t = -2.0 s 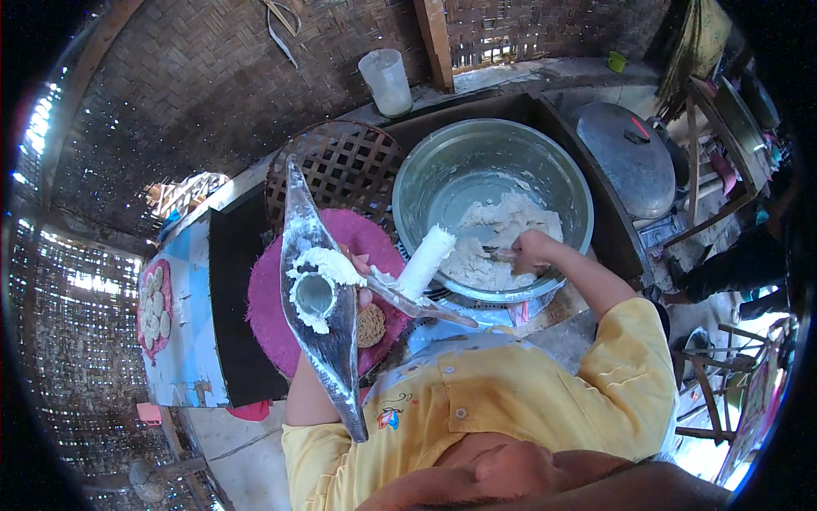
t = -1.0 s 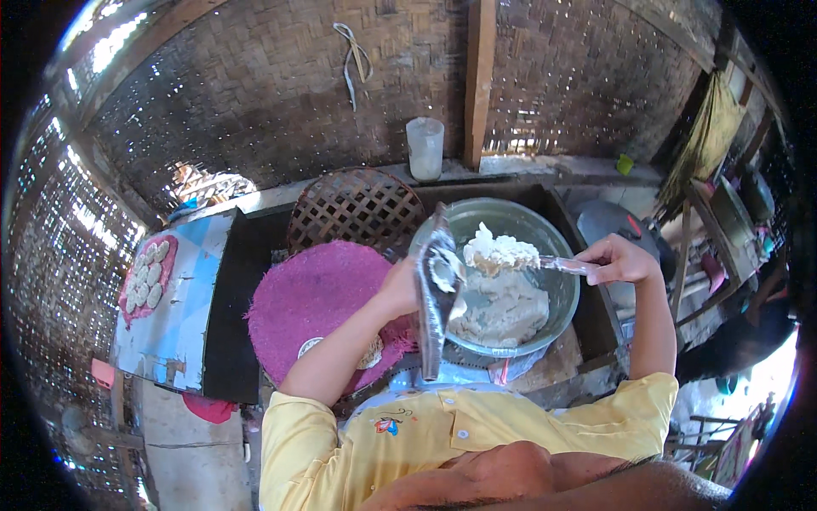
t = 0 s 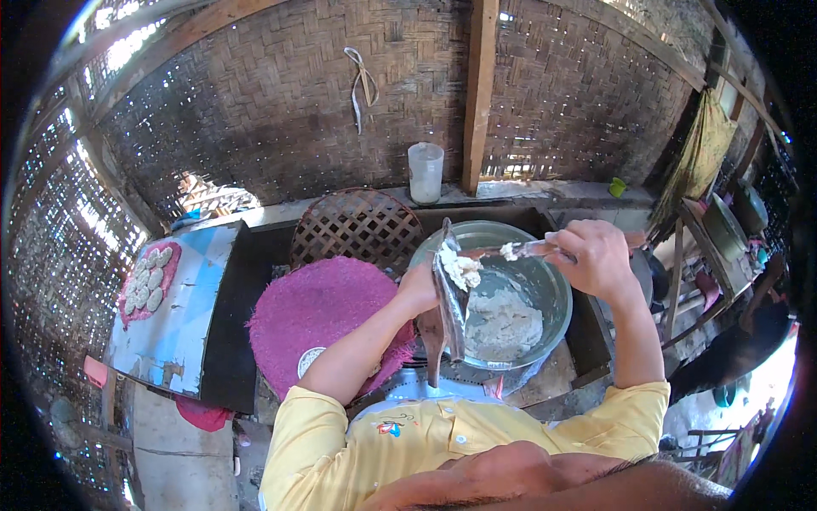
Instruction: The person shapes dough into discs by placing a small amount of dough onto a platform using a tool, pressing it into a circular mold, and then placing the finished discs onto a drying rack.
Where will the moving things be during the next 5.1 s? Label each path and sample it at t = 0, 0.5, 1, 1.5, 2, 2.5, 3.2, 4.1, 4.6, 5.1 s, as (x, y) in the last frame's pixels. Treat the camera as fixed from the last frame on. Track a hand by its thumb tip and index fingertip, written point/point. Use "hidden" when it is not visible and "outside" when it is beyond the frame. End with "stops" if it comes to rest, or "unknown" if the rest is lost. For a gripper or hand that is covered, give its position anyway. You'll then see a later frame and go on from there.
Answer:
metal dough press barrel with two handles: (449, 278) (445, 285) (433, 270) (451, 283) (456, 262) (445, 263) (446, 258) (407, 238) (387, 228) (360, 246)
wooden press plunger: (433, 332) (428, 335) (435, 326) (426, 334) (446, 319) (451, 318) (453, 316) (439, 317) (448, 275) (440, 331)
long dough spatula: (536, 248) (518, 269) (522, 269) (509, 271) (503, 282) (507, 289) (507, 288) (505, 317) (510, 327) (521, 342)
left hand: (460, 281)/(452, 258) (455, 286)/(443, 274) (447, 280)/(448, 267) (453, 287)/(441, 281) (463, 266)/(455, 250) (458, 255)/(456, 251) (462, 259)/(464, 249) (410, 254)/(419, 259) (423, 241)/(415, 221) (376, 295)/(382, 274)
right hand: (556, 257)/(559, 244) (538, 275)/(543, 267) (542, 281)/(548, 265) (520, 278)/(528, 272) (518, 300)/(520, 295) (521, 305)/(527, 298) (521, 310)/(529, 302) (504, 326)/(506, 315) (517, 342)/(519, 333) (492, 332)/(417, 331)

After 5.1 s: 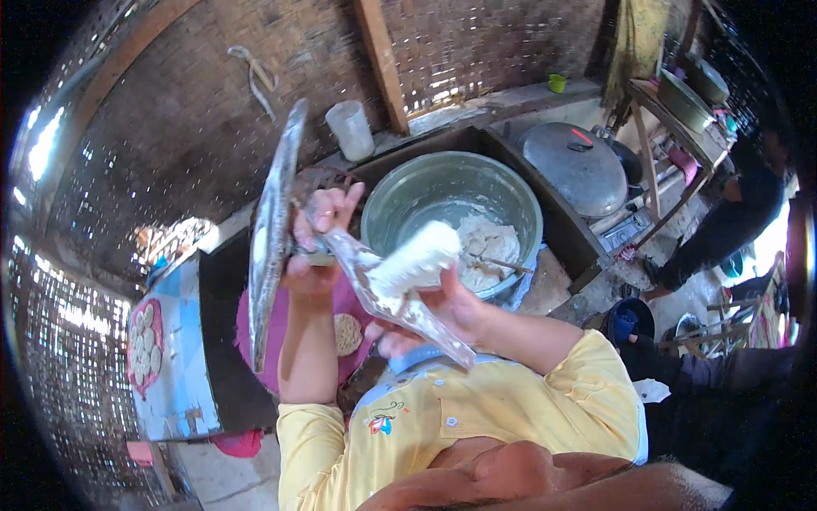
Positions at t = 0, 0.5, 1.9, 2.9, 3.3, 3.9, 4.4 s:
metal dough press barrel with two handles: (273, 233) (197, 413) (170, 355) (269, 351) (267, 328) (292, 345) (293, 340)
wooden press plunger: (388, 286) (281, 408) (244, 373) (264, 352) (303, 305) (302, 314) (298, 320)
left hand: (303, 275)/(308, 250) (214, 427)/(211, 418) (192, 376)/(188, 363) (294, 367)/(276, 333) (289, 343)/(270, 310) (206, 300)/(224, 265) (214, 296)/(229, 275)
right hand: (446, 269)/(373, 292) (516, 325)/(523, 323) (469, 331)/(446, 300) (298, 398)/(251, 361) (319, 362)/(327, 303) (354, 327)/(369, 322) (342, 337)/(366, 337)

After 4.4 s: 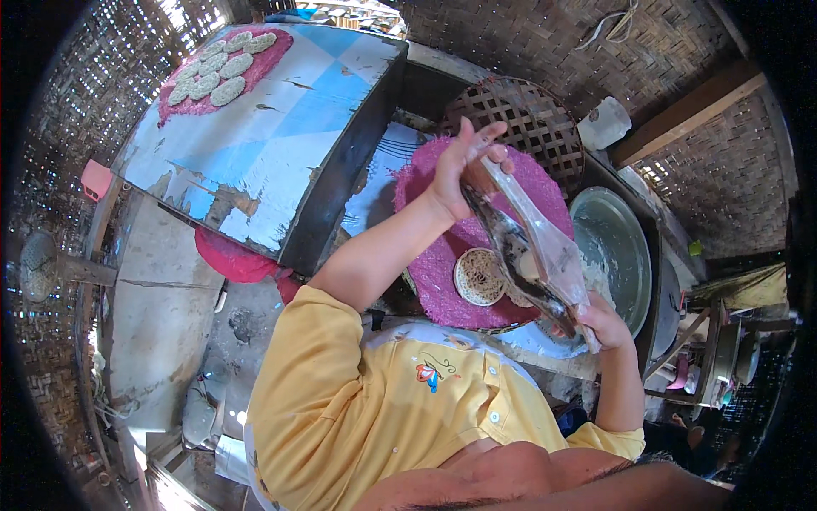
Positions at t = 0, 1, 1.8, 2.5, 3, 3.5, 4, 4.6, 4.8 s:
metal dough press barrel with two handles: (517, 261) (534, 235) (265, 230) (309, 221) (448, 216) (462, 238) (465, 218) (442, 225) (450, 224)
wooden press plunger: (551, 255) (573, 240) (219, 232) (263, 231) (502, 208) (502, 221) (485, 201) (467, 222) (479, 226)
white ring mold: (480, 276) (480, 276) (481, 281) (437, 242) stops
left hand: (456, 119)/(500, 126) (504, 250)/(527, 193) (289, 198)/(291, 175) (311, 200)/(307, 172) (409, 112)/(462, 88) (377, 109)/(427, 101) (365, 87)/(411, 85) (354, 100)/(396, 111) (369, 107)/(409, 125)
right hand: (583, 312)/(555, 310) (580, 324)/(565, 265) (506, 265)/(512, 265) (470, 231)/(475, 227) (548, 240)/(483, 251) (536, 235)/(510, 262) (516, 226)/(508, 242) (500, 251)/(501, 269) (512, 255)/(514, 272)

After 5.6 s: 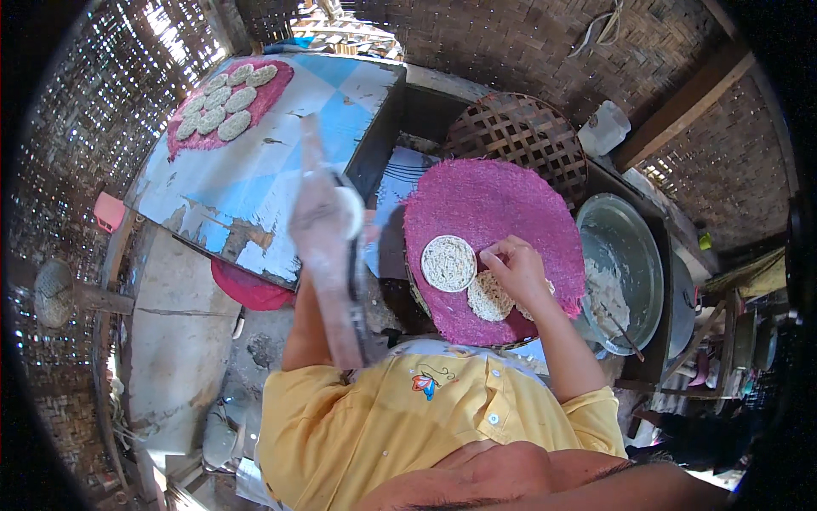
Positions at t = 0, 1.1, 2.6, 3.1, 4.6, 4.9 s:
metal dough press barrel with two handles: (354, 243) (289, 248) (281, 239) (278, 237) (604, 303) (595, 335)
wooden press plunger: (320, 224) (266, 238) (261, 233) (259, 230) (650, 323) (642, 372)
white ring mold: (448, 263) (452, 260) (560, 256) (520, 305) stops
left hand: (342, 200)/(342, 189) (307, 213)/(304, 214) (304, 216)/(301, 213) (298, 213)/(298, 216) (590, 314)/(591, 307) (578, 333)/(586, 322)
right hand: (486, 257)/(489, 254) (485, 253)/(491, 252) (577, 268)/(581, 269) (590, 265)/(592, 265) (635, 322)/(676, 302) (629, 375)/(659, 345)

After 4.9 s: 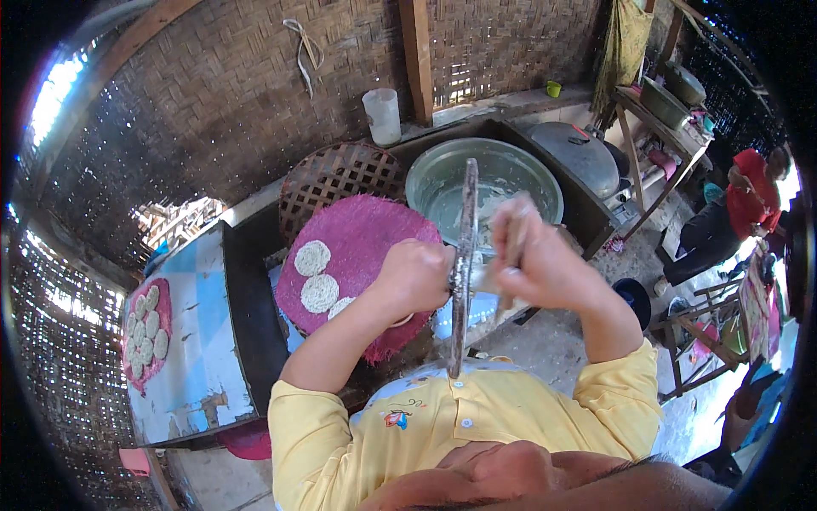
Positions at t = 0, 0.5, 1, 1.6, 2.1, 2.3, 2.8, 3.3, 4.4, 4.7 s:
metal dough press barrel with two handles: (463, 268) (476, 244) (428, 199) (426, 204) (428, 207) (427, 208) (425, 210) (409, 205) (395, 239) (396, 239)
wooden press plunger: (509, 255) (582, 190) (520, 181) (501, 165) (501, 171) (495, 171) (494, 173) (471, 162) (462, 236) (456, 232)
long dough spatula: (534, 226) (534, 226) (534, 226) (534, 226) (534, 226) (534, 226) (534, 226) (534, 226) (502, 234) (489, 256)
left hand: (447, 280)/(444, 268) (480, 260)/(484, 225) (439, 181)/(456, 190) (425, 185)/(455, 195) (427, 190)/(455, 200) (427, 188)/(453, 198) (424, 192)/(459, 194) (408, 186)/(440, 187) (405, 236)/(392, 212) (404, 233)/(394, 212)
right hand: (501, 269)/(497, 223) (623, 190)/(634, 186) (551, 197)/(569, 177) (483, 233)/(486, 206) (484, 239)/(487, 217) (486, 245)/(488, 220) (483, 248)/(482, 221) (537, 274)/(542, 264) (521, 238)/(521, 237) (503, 260)/(502, 256)

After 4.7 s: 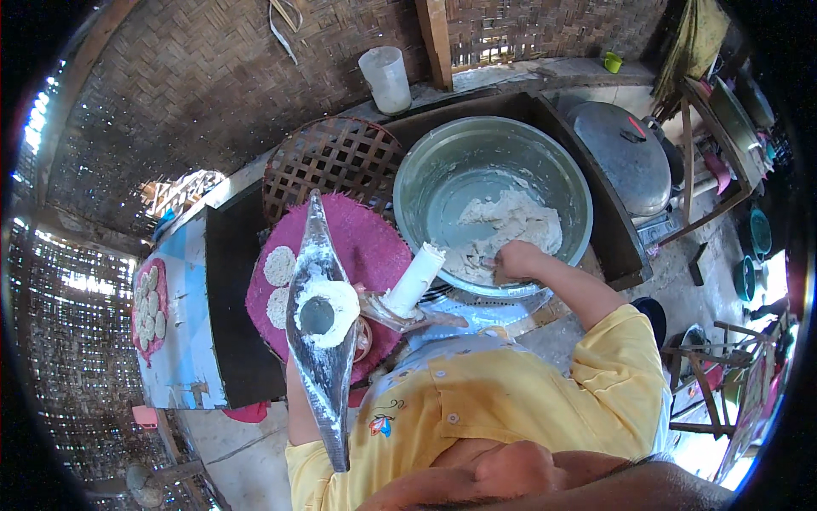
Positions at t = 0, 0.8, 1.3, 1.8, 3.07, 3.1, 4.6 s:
metal dough press barrel with two handles: (319, 316) (335, 323) (331, 326) (336, 313) (360, 279) (361, 278) (447, 239)
wooden press plunger: (401, 307) (400, 313) (396, 315) (393, 318) (410, 307) (411, 306) (450, 298)
long dough spatula: (492, 263) (525, 232) (501, 249) (518, 250) (521, 239) (518, 241) (535, 192)
left hand: (327, 310)/(326, 273) (328, 302)/(334, 271) (327, 300)/(337, 273) (334, 276)/(345, 256) (338, 255)/(362, 254) (335, 254)/(361, 253) (459, 237)/(440, 214)
right hand: (505, 274)/(506, 266) (538, 238)/(528, 237) (513, 262)/(509, 254) (536, 250)/(528, 246) (528, 245)/(524, 238) (524, 248)/(521, 239) (516, 220)/(516, 205)

